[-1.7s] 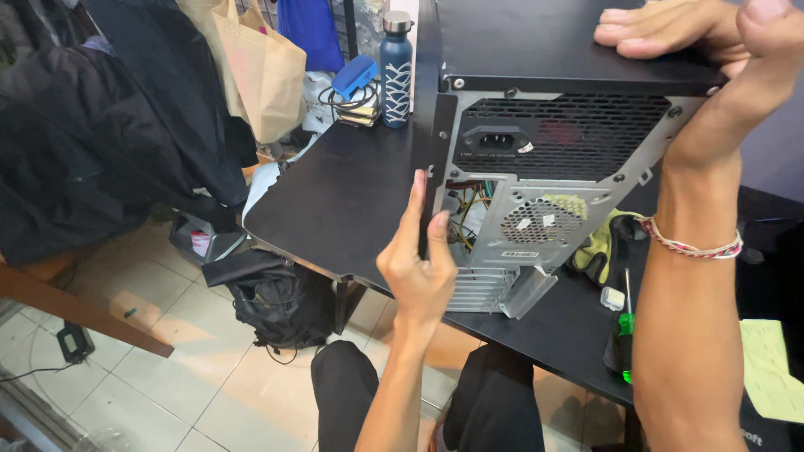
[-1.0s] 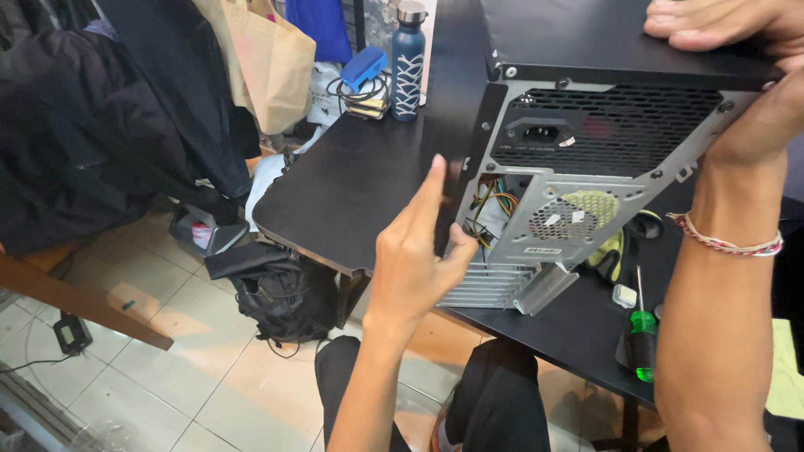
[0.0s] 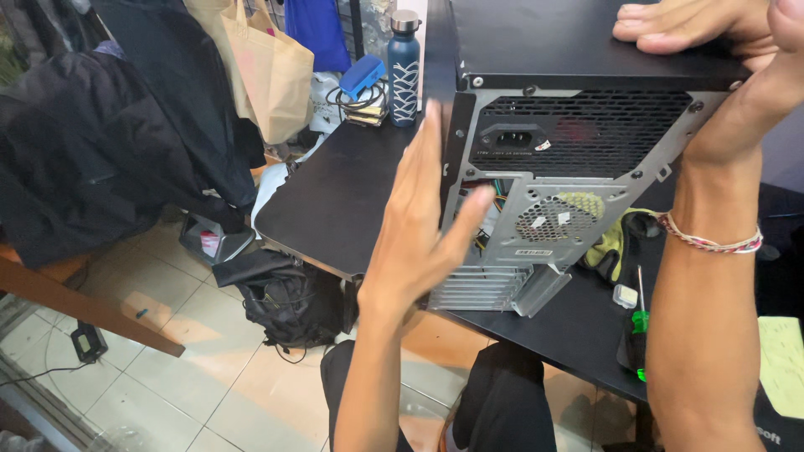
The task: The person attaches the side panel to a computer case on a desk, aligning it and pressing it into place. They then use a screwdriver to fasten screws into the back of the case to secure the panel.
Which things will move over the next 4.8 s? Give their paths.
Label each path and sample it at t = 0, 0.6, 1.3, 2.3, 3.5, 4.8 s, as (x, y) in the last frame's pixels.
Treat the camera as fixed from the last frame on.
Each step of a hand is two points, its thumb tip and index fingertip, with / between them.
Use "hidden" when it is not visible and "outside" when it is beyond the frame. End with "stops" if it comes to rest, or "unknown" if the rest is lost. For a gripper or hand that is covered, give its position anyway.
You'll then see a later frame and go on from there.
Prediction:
black computer case side panel: (438, 94) (446, 65) (446, 181) (445, 161) (428, 222) (434, 225)
left hand: (481, 195)/(430, 113) (454, 177)/(445, 98) (404, 7)/(544, 82) (400, 172)/(441, 112) (428, 311)/(415, 286) (442, 316)/(419, 292)
right hand: (778, 11)/(654, 54) (795, 8)/(657, 58) outside/(660, 65) unknown

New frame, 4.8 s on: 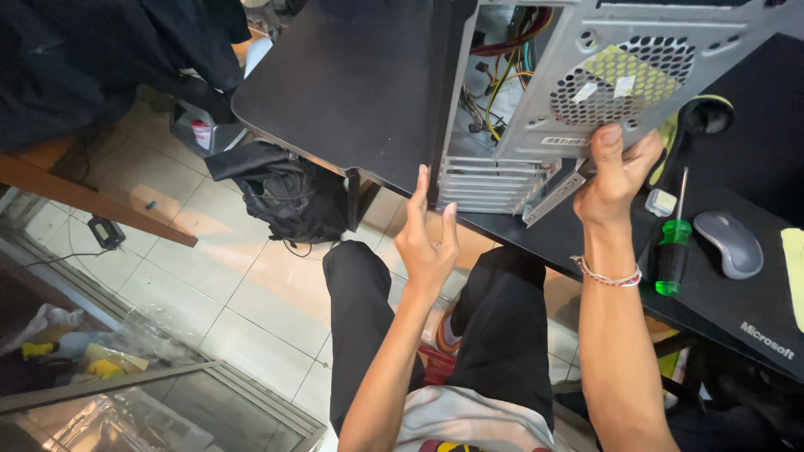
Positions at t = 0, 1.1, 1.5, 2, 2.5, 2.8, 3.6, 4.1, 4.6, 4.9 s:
black computer case side panel: (442, 82) (438, 130) stops
small plastic screw box with hinged lid: (661, 202) (661, 202) (661, 202) (661, 202) (661, 202) (661, 202) (666, 205) (646, 230) (648, 230) (640, 225)
left hand: (448, 211)/(423, 183) (577, 245)/(584, 247) (613, 249)/(615, 263) unknown
right hand: (609, 134)/(621, 92) (629, 222)/(619, 223) (665, 244)/(662, 236) outside outside (697, 239)/(667, 248) (687, 235)/(703, 229) (641, 255)/(651, 227) (651, 256)/(656, 229) (647, 257)/(657, 209)

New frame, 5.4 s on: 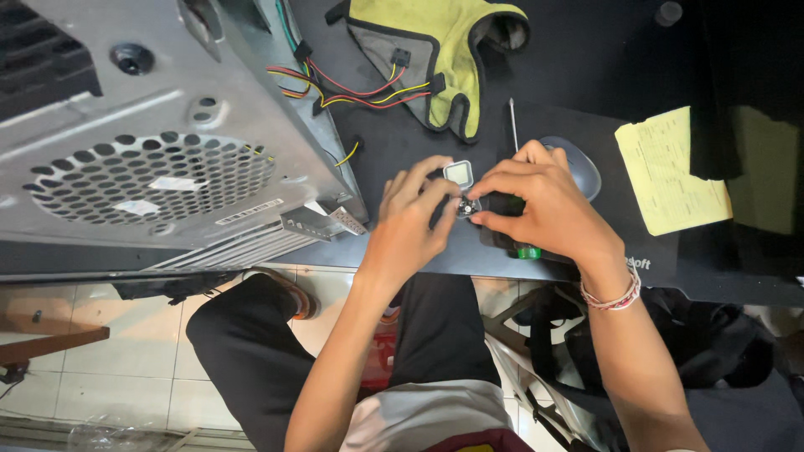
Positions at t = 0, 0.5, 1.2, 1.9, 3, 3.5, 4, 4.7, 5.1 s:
green and black screwdriver: (520, 205) (520, 205) (531, 193) (539, 289) (338, 378) (307, 382) (313, 375) (311, 373) (295, 375)
small metal screw: hidden hidden hidden (463, 192) (235, 330) (238, 311) (253, 306) (276, 277) (262, 275)
left hand: (456, 208)/(457, 204) (455, 215)/(448, 208) (506, 209)/(507, 201) (458, 212)/(449, 201) (252, 348)/(237, 350) (248, 328)/(243, 326) (256, 317)/(256, 316) (254, 281)/(219, 284) (256, 277)/(239, 280)
right hand: (481, 228)/(478, 208) (477, 229)/(478, 209) (512, 239)/(544, 202) (564, 312)/(561, 286) (379, 381)/(387, 354) (344, 385)/(333, 377) (341, 378)/(341, 373) (344, 370)/(337, 373) (329, 367)/(317, 375)

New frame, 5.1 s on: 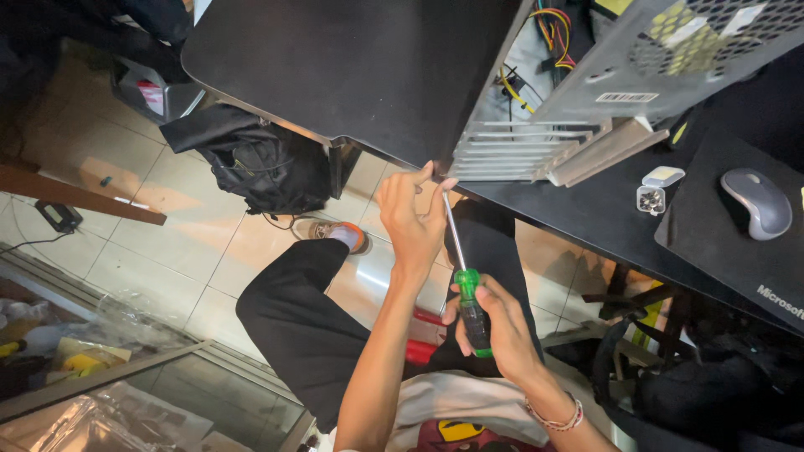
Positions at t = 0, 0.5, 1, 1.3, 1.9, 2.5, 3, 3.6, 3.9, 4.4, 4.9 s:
green and black screwdriver: (467, 282) (468, 274) (466, 270) (463, 270) (468, 271) (467, 269) (457, 270) (468, 268) (468, 267) (471, 266) (461, 265)
small metal screw: (443, 190) (452, 179) (452, 176) (451, 175) stops
left hand: (451, 186)/(436, 183) (454, 184)/(444, 177) (458, 182)/(444, 177) (453, 184)/(444, 179) (451, 187)/(447, 180) (453, 187)/(447, 179) (456, 184)/(446, 177) (452, 186)/(447, 177) (453, 186)/(447, 177) (478, 246)/(489, 235) (469, 247)/(478, 243)
right hand: (480, 292)/(456, 299) (483, 284)/(454, 290) (482, 283)/(451, 284) (469, 284)/(449, 295) (468, 281)/(459, 288) (474, 271)/(447, 284) (472, 269)/(439, 287) (480, 260)/(450, 281) (481, 262)/(451, 286) (482, 258)/(452, 277) (479, 298)/(448, 291)

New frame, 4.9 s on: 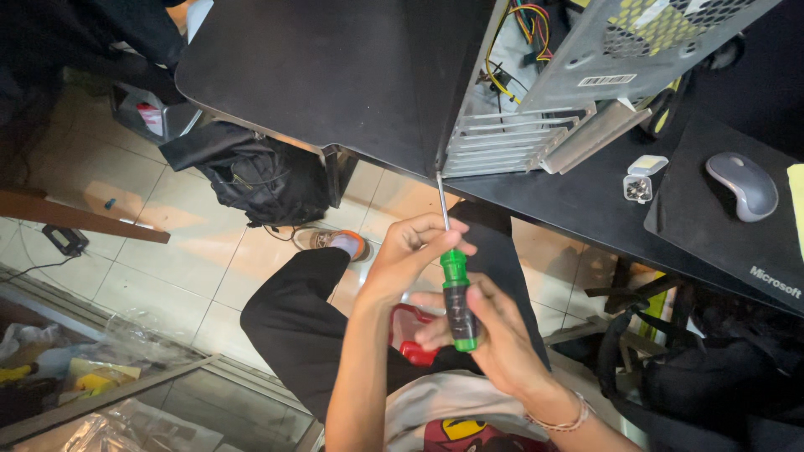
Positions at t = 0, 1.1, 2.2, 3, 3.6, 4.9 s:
left hand: (459, 246)/(468, 242) (476, 272)/(444, 274) (480, 271)/(442, 278) (472, 268)/(450, 270) (457, 277)/(473, 260) (460, 279)/(475, 260)
right hand: (472, 296)/(443, 291) (456, 305)/(441, 310) (471, 298)/(441, 303) (450, 306)/(448, 308) (460, 310)/(451, 298) (465, 304)/(444, 311)

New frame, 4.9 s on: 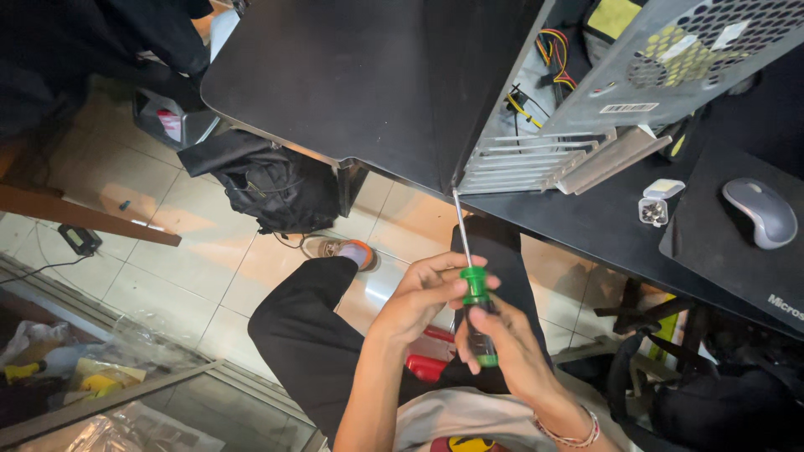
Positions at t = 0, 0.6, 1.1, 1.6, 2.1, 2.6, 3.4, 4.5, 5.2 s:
green and black screwdriver: (474, 281) (474, 282) (472, 281) (472, 282) (473, 281) (474, 282) (476, 298) (499, 292) (542, 294)
left hand: (471, 292)/(486, 274) (475, 294)/(469, 282) (470, 292)/(490, 277) (467, 295)/(486, 276) (472, 296)/(484, 274) (473, 297)/(477, 278) (474, 294)/(492, 286) (464, 240)/(469, 210) (533, 244)/(535, 248)
right hand: (475, 317)/(453, 323) (482, 315)/(445, 334) (474, 337)/(454, 335) (475, 319)/(455, 338) (483, 312)/(459, 330) (484, 306)/(457, 329) (473, 324)/(460, 349) (500, 315)/(489, 338) (541, 318)/(525, 338)

